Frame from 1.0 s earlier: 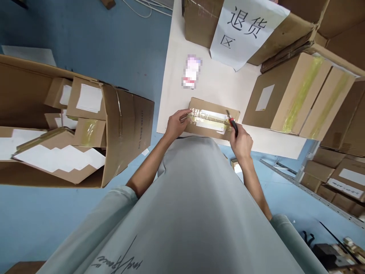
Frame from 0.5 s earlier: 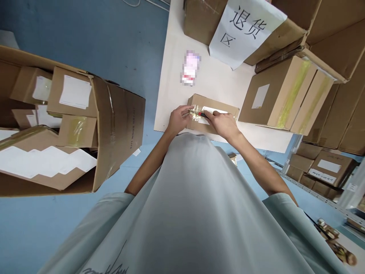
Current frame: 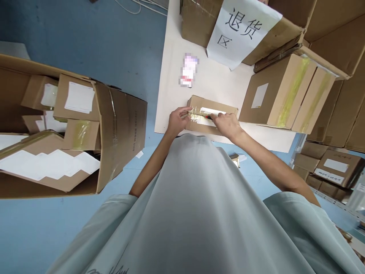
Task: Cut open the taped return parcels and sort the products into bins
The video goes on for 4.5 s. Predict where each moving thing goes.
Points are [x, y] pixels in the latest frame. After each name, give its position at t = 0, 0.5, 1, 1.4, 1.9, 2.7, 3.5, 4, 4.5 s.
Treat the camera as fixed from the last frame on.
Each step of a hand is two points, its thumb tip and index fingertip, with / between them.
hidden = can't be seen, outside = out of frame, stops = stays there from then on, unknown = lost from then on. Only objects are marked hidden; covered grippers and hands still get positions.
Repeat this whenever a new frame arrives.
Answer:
red and black utility knife: [212, 117] [239, 128] [227, 131] [226, 128] [227, 125] [239, 125] [233, 129] [232, 127] [230, 126]
left hand: [190, 117]/[191, 109] [192, 116]/[191, 109] [213, 121]/[209, 107] [197, 113]/[191, 99] [209, 121]/[207, 103] [208, 123]/[210, 110] [226, 125]/[230, 118] [228, 123]/[232, 117] [229, 122]/[232, 115]
right hand: [216, 119]/[212, 117] [241, 130]/[239, 130] [230, 130]/[226, 130] [231, 123]/[224, 126] [234, 120]/[224, 122] [242, 120]/[235, 122] [235, 125]/[231, 127] [236, 129]/[236, 121] [234, 127]/[233, 121]

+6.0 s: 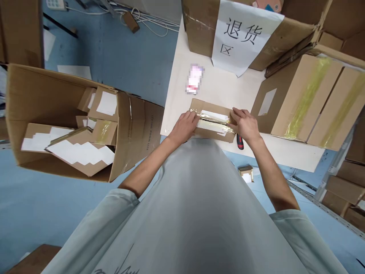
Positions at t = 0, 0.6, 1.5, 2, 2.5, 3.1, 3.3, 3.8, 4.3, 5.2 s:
small taped cardboard parcel: [213, 121] [211, 127] [213, 119] [210, 120] [211, 120] [209, 116] [208, 117] [207, 120] [201, 118] [201, 118]
green and pink product box: hidden [211, 127] [211, 127] [211, 127] [211, 127] [218, 129] [218, 129] [224, 119] [235, 97] [211, 104]
left hand: [194, 129]/[201, 119] [198, 149]/[196, 138] [195, 133]/[190, 128] [187, 129]/[188, 118] [194, 128]/[197, 122] [206, 127]/[213, 118] [209, 128]/[215, 122] [209, 124]/[215, 114] [238, 109]/[225, 98] [204, 100]/[207, 85]
right hand: [230, 123]/[228, 114] [231, 124]/[231, 112] [239, 102]/[249, 91] [224, 116]/[229, 106] [229, 132]/[224, 124] [225, 147]/[232, 129] [225, 147]/[231, 129] [224, 145]/[233, 128] [222, 124]/[241, 105] [216, 133]/[221, 120]

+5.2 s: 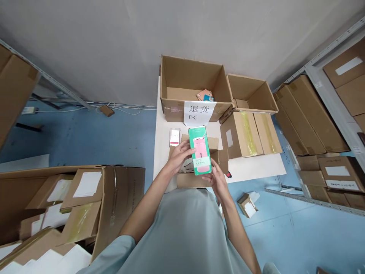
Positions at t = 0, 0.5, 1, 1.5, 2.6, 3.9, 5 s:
small taped cardboard parcel: [191, 165] [191, 165] [191, 165] [191, 165] [191, 165] [192, 161] [262, 253]
green and pink product box: [200, 151] [202, 155] [214, 154] [233, 145] [252, 84] hidden hidden
left hand: [197, 150]/[193, 141] [201, 156]/[192, 147] [212, 156]/[212, 150] [249, 149]/[233, 139] [270, 100]/[263, 95] unknown
right hand: [211, 167]/[210, 158] [198, 180]/[205, 168] [227, 173]/[222, 172] [251, 166]/[251, 153] [278, 94]/[269, 90] [216, 162]/[214, 160] outside

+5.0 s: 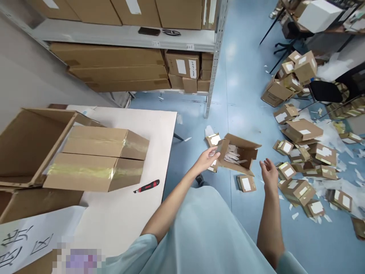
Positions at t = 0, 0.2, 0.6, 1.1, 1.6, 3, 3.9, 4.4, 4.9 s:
small taped cardboard parcel: [237, 154] [232, 143] [232, 143] [232, 143] [232, 143] hidden hidden hidden hidden
long yellow-taped cardboard parcel: [91, 172] [91, 172] [91, 172] [91, 172] [94, 171] [115, 227] [111, 211] [125, 205] [95, 217]
left hand: [220, 154]/[219, 148] [214, 151]/[213, 150] [159, 163]/[162, 161] [82, 203]/[85, 199] [48, 183]/[39, 179] [114, 266]/outside [91, 257]/[98, 251] [131, 248]/[129, 242] [79, 271]/[85, 265]
right hand: [260, 161]/[264, 158] [241, 155]/[241, 156] [176, 149]/[179, 148] [109, 176]/[126, 179] [114, 180]/[132, 182] [137, 196]/[128, 188] [109, 190]/[122, 185] [141, 186]/[145, 184] [108, 189]/[116, 187]

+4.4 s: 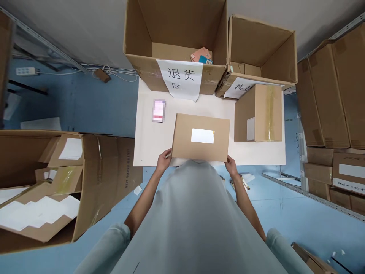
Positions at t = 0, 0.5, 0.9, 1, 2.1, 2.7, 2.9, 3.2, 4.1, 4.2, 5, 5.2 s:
long yellow-taped cardboard parcel: [201, 138] [204, 129] [201, 137] [199, 137] [201, 130] [197, 137] [196, 137] [198, 134] [211, 128] [211, 129] [175, 128] [178, 130]
left hand: [173, 155]/[174, 149] [175, 138]/[171, 133] [169, 137]/[168, 135] [169, 139]/[168, 136] [173, 142]/[174, 137] [172, 146]/[172, 142] [175, 155]/[172, 148] [177, 157]/[171, 146] [191, 145]/[190, 131] [194, 148]/[193, 133] [141, 134]/[142, 133] [141, 133]/[140, 131]
right hand: [223, 156]/[220, 154] [232, 142]/[229, 143] unknown

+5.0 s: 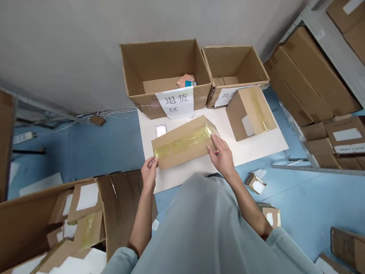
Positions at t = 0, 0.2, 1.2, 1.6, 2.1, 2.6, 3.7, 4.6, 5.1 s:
red and black utility knife: [217, 153] [217, 153] [217, 153] [217, 153] [217, 153] hidden [204, 144] [127, 161] [125, 157]
long yellow-taped cardboard parcel: [185, 142] [188, 144] [203, 135] [203, 135] [203, 135] [202, 137] [211, 144] [208, 148] [208, 147]
yellow-taped cardboard parcel: [252, 113] [252, 113] [256, 109] [268, 107] [263, 108] stops
left hand: [157, 157]/[156, 157] [156, 156]/[154, 156] [254, 128]/[250, 123] [265, 127]/[261, 120] [228, 134]/[222, 132] [181, 143]/[174, 140] [190, 155]/[186, 146] [189, 158]/[188, 152] [189, 157]/[188, 152]
right hand: [208, 147]/[209, 132] [208, 147]/[207, 133] [267, 126]/[266, 123] [282, 121]/[281, 121] [232, 149]/[231, 150] unknown

